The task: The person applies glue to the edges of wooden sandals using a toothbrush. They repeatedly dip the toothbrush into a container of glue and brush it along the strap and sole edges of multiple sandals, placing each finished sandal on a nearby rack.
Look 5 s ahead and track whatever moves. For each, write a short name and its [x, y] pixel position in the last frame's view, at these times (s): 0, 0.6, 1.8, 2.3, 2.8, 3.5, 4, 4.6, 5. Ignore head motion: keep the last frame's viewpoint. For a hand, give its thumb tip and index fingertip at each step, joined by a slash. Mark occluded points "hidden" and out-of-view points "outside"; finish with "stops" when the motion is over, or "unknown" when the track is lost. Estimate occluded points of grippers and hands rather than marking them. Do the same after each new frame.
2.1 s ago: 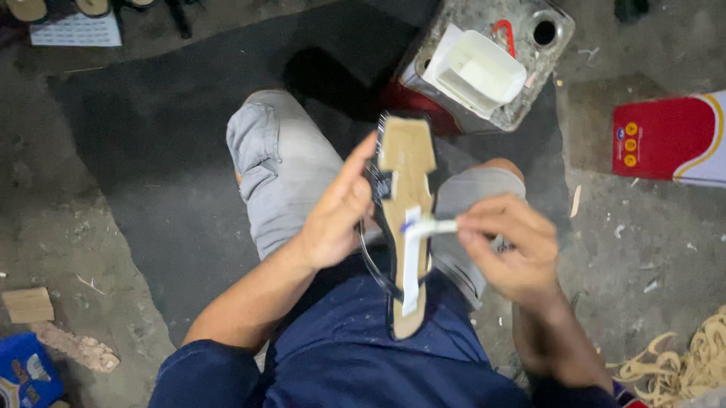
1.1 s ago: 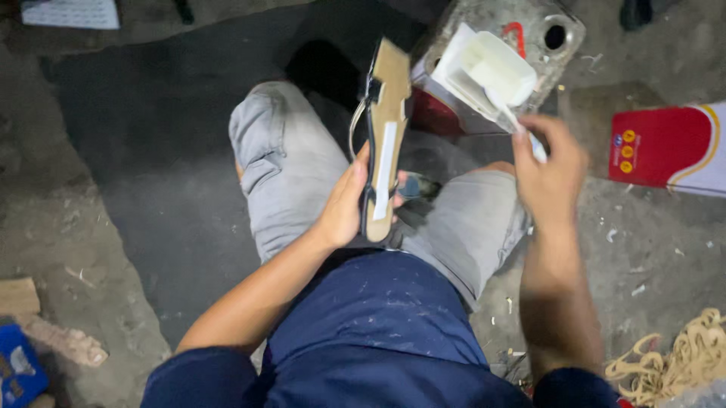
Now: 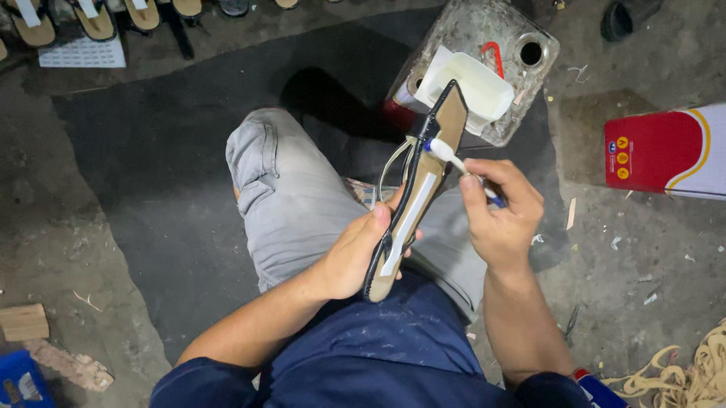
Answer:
white and blue toothbrush: [466, 171] [446, 194] [421, 224] [429, 239] [437, 242] [430, 244] [427, 251] [499, 237] [530, 214]
black-strapped sandal with tan sole: [419, 190] [410, 174] [374, 147] [371, 143] [382, 149] [383, 155] [382, 154] [419, 169] [431, 165]
left hand: [379, 205]/[412, 183] [364, 206]/[403, 165] [342, 209]/[369, 143] [344, 208]/[366, 143] [350, 213]/[379, 147] [348, 211]/[378, 149] [344, 205]/[373, 144] [404, 206]/[398, 168] [427, 191]/[414, 161]
right hand: [467, 178]/[471, 166] [448, 197]/[452, 189] [422, 227]/[428, 222] [443, 240]/[442, 232] [448, 240]/[448, 231] [438, 243]/[442, 238] [433, 251]/[436, 242] [453, 206]/[475, 202] [474, 202]/[494, 194]

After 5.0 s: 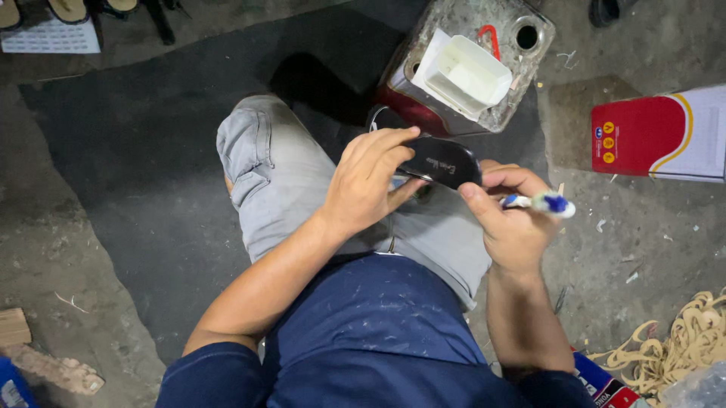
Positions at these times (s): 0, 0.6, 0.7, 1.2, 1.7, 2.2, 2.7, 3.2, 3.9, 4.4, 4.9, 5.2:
white and blue toothbrush: [524, 203] [526, 87] [519, 88] [434, 218] [422, 226] [435, 203] [443, 213] [474, 153] [462, 179] [453, 188] [465, 207] [515, 97]
black-strapped sandal with tan sole: [425, 155] [389, 155] [381, 146] [395, 150] [389, 153] [406, 175] [414, 182] [401, 214] [394, 231] [391, 230] [392, 231] [369, 208]
left hand: [421, 182]/[409, 151] [396, 182]/[362, 131] [387, 178]/[352, 137] [381, 194]/[365, 199] [384, 190]/[369, 188] [398, 211]/[379, 178] [409, 223]/[392, 159] [383, 211]/[410, 149] [380, 214]/[410, 144] [378, 212]/[409, 148] [374, 206]/[400, 146] [348, 165]/[375, 158]
right hand: [468, 192]/[488, 184] [510, 85]/[510, 74] [517, 92]/[520, 81] [440, 223]/[439, 208] [422, 229]/[426, 219] [439, 210]/[442, 198] [444, 217]/[450, 207] [472, 162]/[483, 146] [468, 183]/[473, 172] [461, 190]/[467, 179] [473, 211]/[477, 199] [508, 97]/[512, 87]

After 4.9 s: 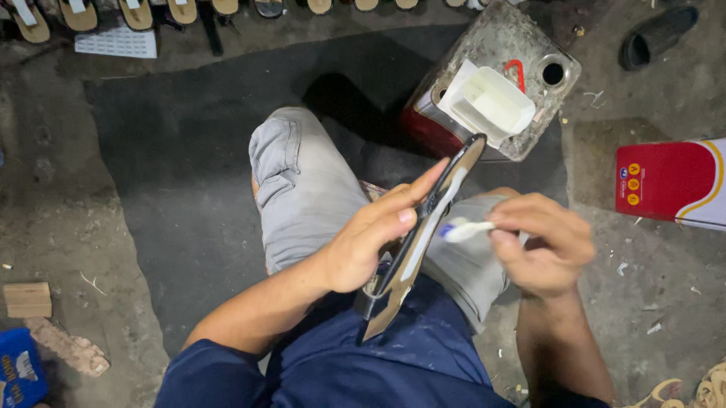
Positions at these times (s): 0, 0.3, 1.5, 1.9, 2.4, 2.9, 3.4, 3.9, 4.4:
white and blue toothbrush: [490, 226] [543, 130] [460, 226] [471, 210] [452, 238] [452, 252] [449, 263] [451, 260] [449, 276]
black-strapped sandal with tan sole: [420, 240] [395, 221] [416, 237] [416, 239] [421, 225] [420, 218] [420, 209] stops
left hand: [406, 215]/[434, 163] [379, 178]/[404, 175] [403, 195]/[417, 208] [404, 198]/[419, 210] [401, 196]/[418, 208] [404, 196]/[418, 210] [405, 195]/[417, 205] [400, 186]/[415, 201] [400, 188]/[418, 198]
right hand: [498, 230]/[503, 219] [537, 130]/[541, 120] [465, 227]/[466, 218] [477, 213]/[481, 206] [456, 240]/[461, 233] [458, 254]/[461, 245] [451, 260]/[454, 252] [455, 259]/[456, 251] [452, 275]/[452, 266]

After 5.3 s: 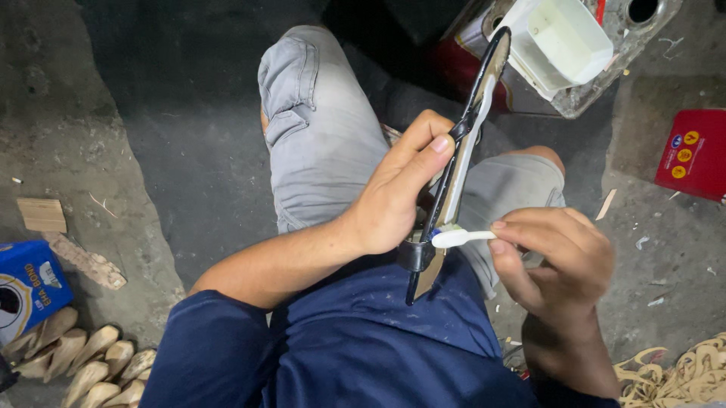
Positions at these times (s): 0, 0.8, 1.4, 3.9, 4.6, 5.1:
white and blue toothbrush: [490, 236] [620, 91] outside [582, 124] [566, 148] [637, 43]
black-strapped sandal with tan sole: [458, 168] [457, 140] [624, 61] hidden hidden hidden
black-strapped sandal with tan sole: hidden hidden hidden hidden [500, 135] [473, 85]
left hand: [444, 141]/[457, 158] [454, 189]/[441, 89] [504, 124]/outside unknown
right hand: [492, 231]/[500, 226] [579, 154]/[540, 120] outside [540, 115]/[539, 118] [512, 178]/[529, 179] [638, 62]/[648, 48]

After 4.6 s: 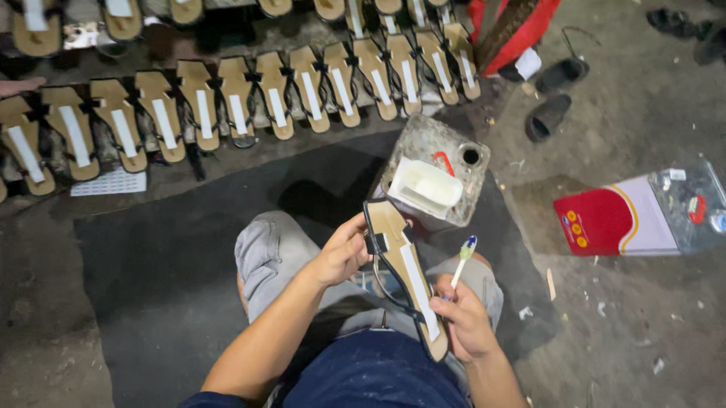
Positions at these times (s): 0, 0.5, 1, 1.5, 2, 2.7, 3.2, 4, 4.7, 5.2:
white and blue toothbrush: [458, 272] [470, 201] [494, 224] [420, 277] [422, 277] [429, 296] [429, 307] [435, 295] [443, 314] [459, 210]
black-strapped sandal with tan sole: [405, 278] [370, 254] [362, 247] [393, 253] [393, 257] [400, 273] [401, 280] [407, 303] [416, 332] [382, 326]
left hand: [362, 239]/[390, 214] [371, 280]/[345, 232] [375, 275]/[346, 242] [398, 301]/[384, 273] [401, 305]/[386, 280] [401, 320]/[385, 277] [398, 325]/[382, 270] [404, 345]/[391, 265] [397, 349]/[402, 273] [346, 269]/[391, 279]
right hand: [434, 304]/[448, 301] [477, 210]/[477, 201] [487, 223]/[486, 216] [423, 284]/[424, 272] [424, 286]/[426, 276] [431, 298]/[433, 290] [431, 306]/[432, 299] [437, 298]/[441, 287] [443, 309]/[446, 301] [464, 214]/[462, 206]

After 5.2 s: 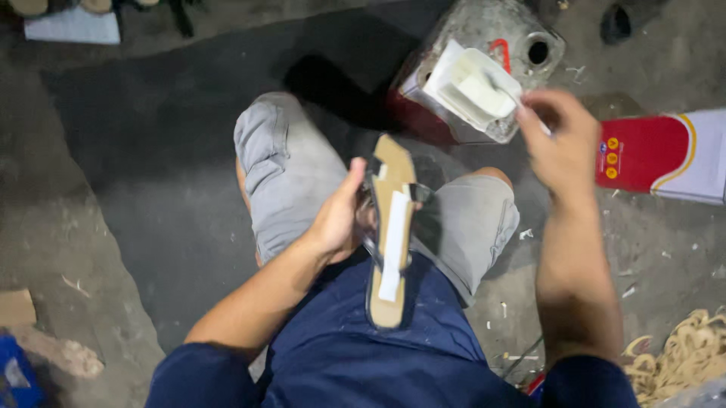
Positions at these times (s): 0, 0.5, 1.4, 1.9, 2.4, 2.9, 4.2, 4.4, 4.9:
white and blue toothbrush: [520, 105] [533, 135] [475, 194] [462, 209] [462, 209] [457, 213] [525, 100] [527, 92] [489, 166]
black-strapped sandal with tan sole: [391, 232] [388, 220] [428, 248] [426, 243] [424, 238] [424, 238] [375, 142] [370, 142] [423, 162]
left hand: [358, 161]/[409, 180] [356, 156]/[374, 138] [417, 198]/[425, 148] [405, 189]/[415, 143] [405, 193]/[409, 141] [402, 188]/[410, 137] [347, 151]/[377, 143] [343, 149]/[381, 159] [385, 175]/[426, 181]
right hand: [524, 112]/[525, 100] [519, 128]/[522, 118] [483, 195]/[487, 186] [466, 210]/[470, 203] [471, 213]/[475, 205] [461, 215]/[467, 207] [523, 109]/[525, 100] [517, 97]/[520, 88] [490, 169]/[492, 158]

